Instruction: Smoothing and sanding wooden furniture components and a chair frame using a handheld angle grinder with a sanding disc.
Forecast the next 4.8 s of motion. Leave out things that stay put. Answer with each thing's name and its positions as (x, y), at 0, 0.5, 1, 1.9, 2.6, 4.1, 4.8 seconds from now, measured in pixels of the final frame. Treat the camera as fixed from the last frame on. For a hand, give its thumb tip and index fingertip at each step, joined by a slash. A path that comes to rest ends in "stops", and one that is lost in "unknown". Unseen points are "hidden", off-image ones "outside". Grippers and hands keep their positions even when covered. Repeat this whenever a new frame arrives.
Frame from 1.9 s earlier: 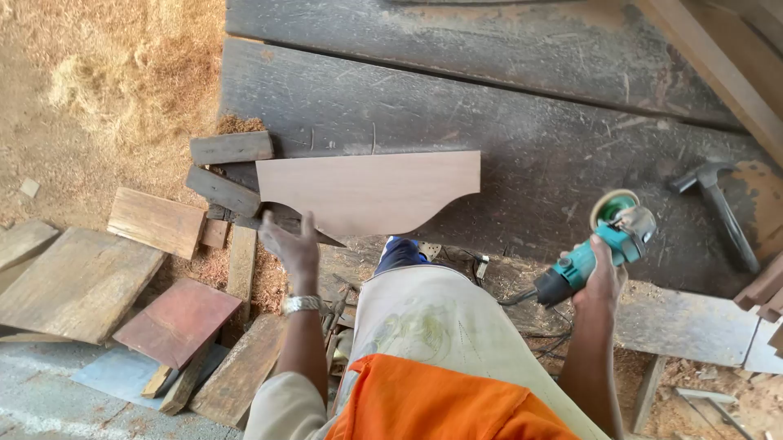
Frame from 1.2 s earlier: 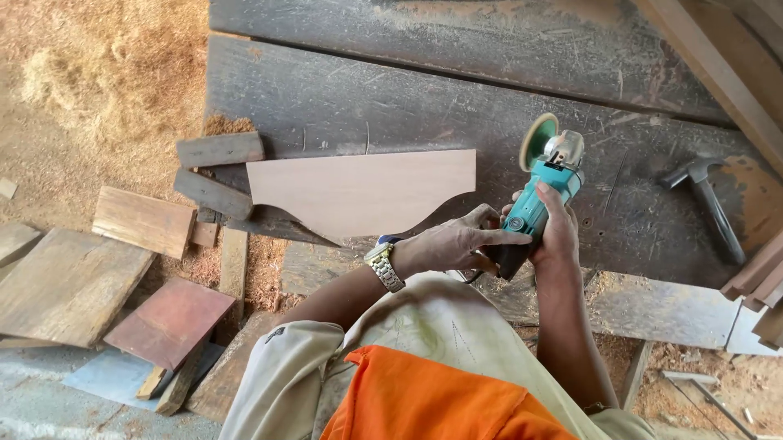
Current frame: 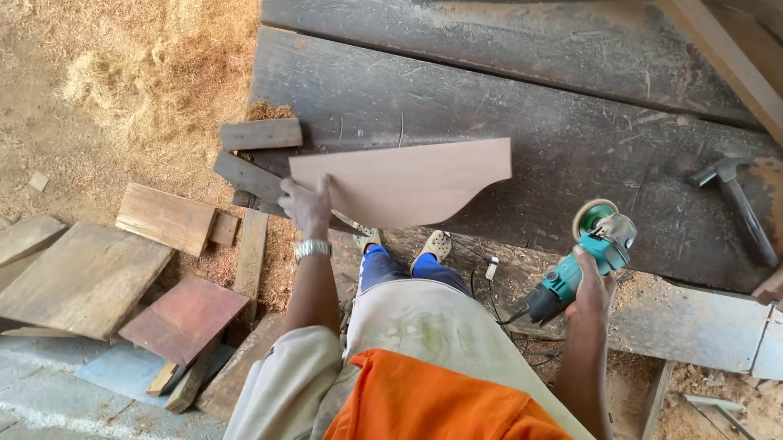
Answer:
curved wooden panel: (401, 181) (421, 207) (386, 203) (291, 232) (308, 227) (347, 234) (388, 226)
teal angle grinder: (587, 259) (581, 242) (594, 261) (350, 258) (341, 255) (474, 275) (560, 277)
left hand: (329, 177)/(288, 183) (345, 232)/(340, 227) (318, 204)/(307, 181) (309, 216)/(308, 198) (313, 213)/(314, 195) (309, 219)/(309, 201) (322, 219)/(320, 200)
right hand: (578, 250)/(584, 249) (570, 238)/(580, 233) (579, 260)/(594, 246) (325, 278)/(350, 259) (316, 275)/(344, 250) (446, 291)/(467, 275) (535, 283)/(547, 269)

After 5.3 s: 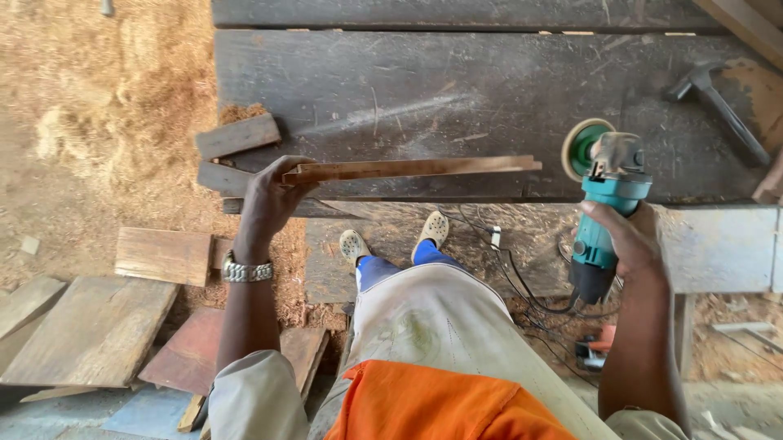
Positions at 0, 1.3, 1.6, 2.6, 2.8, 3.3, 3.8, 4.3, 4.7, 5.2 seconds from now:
curved wooden panel: (414, 169) (404, 158) (402, 158) (383, 165) (385, 163) (400, 159) (397, 158) (409, 157) (396, 158) (399, 174)
teal angle grinder: (608, 205) (360, 214) (367, 213) (456, 204) (438, 206) (362, 217) (390, 215) (423, 210) (474, 198) (492, 195)
left hand: (316, 183)/(309, 162) (322, 192)/(314, 181) (321, 193)/(312, 177) (316, 195)/(307, 179) (318, 194)/(307, 179) (320, 193)/(312, 180) (321, 192)/(309, 179) (316, 193)/(307, 179) (314, 190)/(303, 174) (316, 187)/(311, 164)
right hand: (588, 208)/(591, 197) (343, 243)/(368, 204) (350, 242)/(376, 205) (437, 228)/(450, 212) (418, 232)/(431, 215) (345, 249)/(367, 210) (374, 244)/(390, 218) (406, 236)/(420, 216) (455, 221)/(469, 209) (470, 212)/(480, 193)

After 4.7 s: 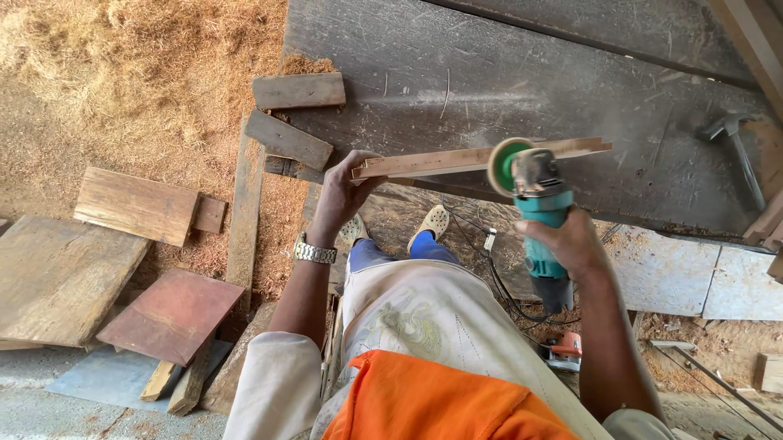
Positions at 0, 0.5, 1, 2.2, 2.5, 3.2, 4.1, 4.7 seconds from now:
curved wooden panel: (480, 159) (472, 175) (487, 169) (482, 164) (484, 164) (477, 161) (484, 166) (485, 163)
teal angle grinder: (542, 210) (566, 211) (462, 201) (438, 195) (457, 201) (508, 217) (533, 222) (491, 204)
left hand: (384, 176)/(377, 159) (382, 173)/(382, 149) (381, 163)/(386, 144) stops
right hand: (522, 230)/(530, 220) (543, 223)/(552, 207) (440, 223)/(449, 199) (421, 215)/(438, 192) (434, 219)/(452, 196) (484, 231)/(501, 216) (512, 231)/(523, 219) (468, 221)/(480, 210)

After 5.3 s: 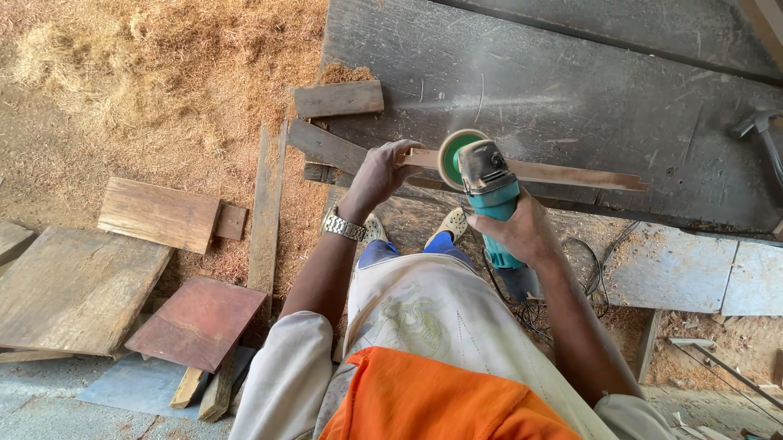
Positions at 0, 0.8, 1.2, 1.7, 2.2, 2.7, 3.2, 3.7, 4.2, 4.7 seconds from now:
teal angle grinder: (494, 204) (462, 197) (492, 208) (533, 223) (570, 235) (611, 242) (646, 256) (589, 231) (567, 218) (589, 228)
left hand: (418, 167)/(423, 147) (417, 166)/(422, 147) (417, 168)/(423, 148) (422, 168)/(424, 147) (426, 169)/(428, 149) (426, 168)/(426, 147) (438, 157)/(454, 133) (487, 169)/(495, 146) (476, 158)/(477, 147) (478, 160)/(480, 149)
right hand: (471, 221)/(482, 202) (441, 219)/(461, 194) (471, 223)/(485, 201) (510, 239)/(522, 225) (547, 248)/(558, 237) (591, 251)/(593, 242) (621, 263)/(624, 253) (567, 242)/(576, 224) (550, 233)/(562, 212) (571, 239)/(581, 223)

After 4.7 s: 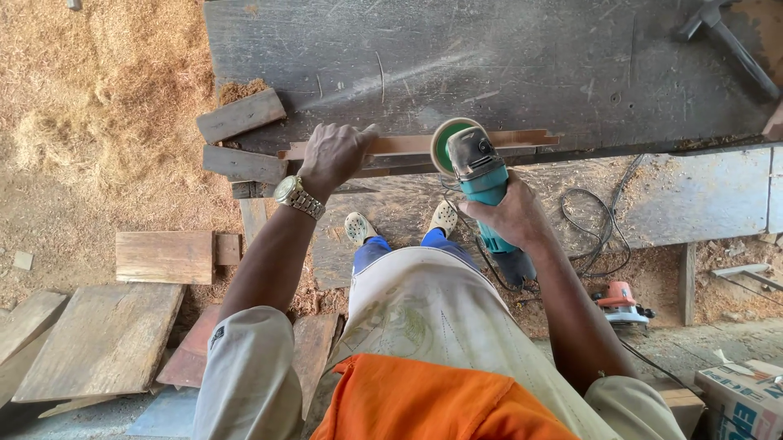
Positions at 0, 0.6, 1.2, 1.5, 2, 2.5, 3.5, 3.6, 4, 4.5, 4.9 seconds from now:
teal angle grinder: (486, 192) (539, 197) (576, 199) (596, 201) (592, 201) (568, 200) (496, 192) (486, 192) (455, 191) (499, 195) (546, 200)
right hand: (464, 209)/(483, 188) (515, 210)/(530, 197) (552, 211)/(563, 200) (571, 210)/(582, 203) (566, 210)/(578, 203) (544, 211)/(554, 204) (478, 210)/(494, 189) (468, 210)/(484, 191) (437, 213)/(457, 183) (479, 212)/(495, 195) (524, 213)/(537, 203)

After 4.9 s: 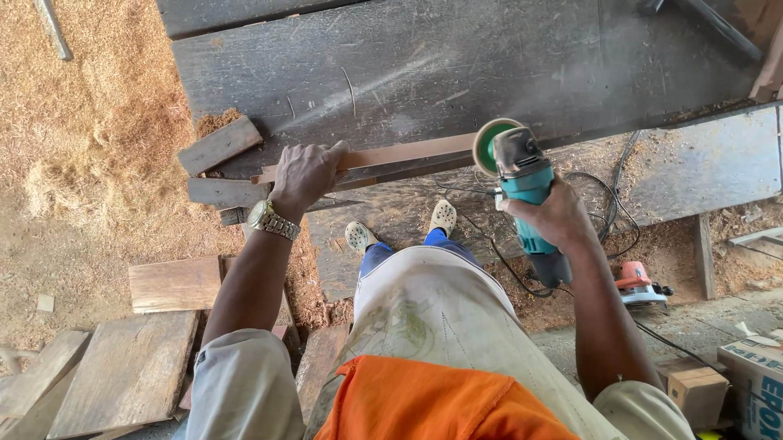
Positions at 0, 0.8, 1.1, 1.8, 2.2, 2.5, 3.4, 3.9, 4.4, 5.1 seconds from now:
curved wooden panel: (391, 154) (396, 132) (408, 133) (419, 134) (415, 126) (415, 125) (416, 122) (413, 128) (402, 138) (393, 148)
teal angle grinder: (527, 192) (610, 219) (579, 224) (506, 225) (423, 237) (409, 236) (409, 231) (445, 212) (495, 188) (566, 160)
left hand: (349, 171)/(342, 158) (357, 196)/(375, 151) (381, 208)/(372, 172) (317, 200)/(331, 207) (312, 185)/(327, 194) (311, 182)/(326, 191) (309, 180)/(323, 194) (303, 184)/(312, 197) (294, 192)/(304, 206) (286, 206)/(296, 217)
right hand: (505, 208)/(520, 196) (587, 226)/(595, 214) (558, 231)/(571, 219) (494, 248)/(501, 229) (422, 263)/(427, 229) (407, 262)/(412, 228) (409, 257)/(419, 224) (439, 236)/(447, 208) (484, 206)/(495, 182) (552, 172)/(550, 165)

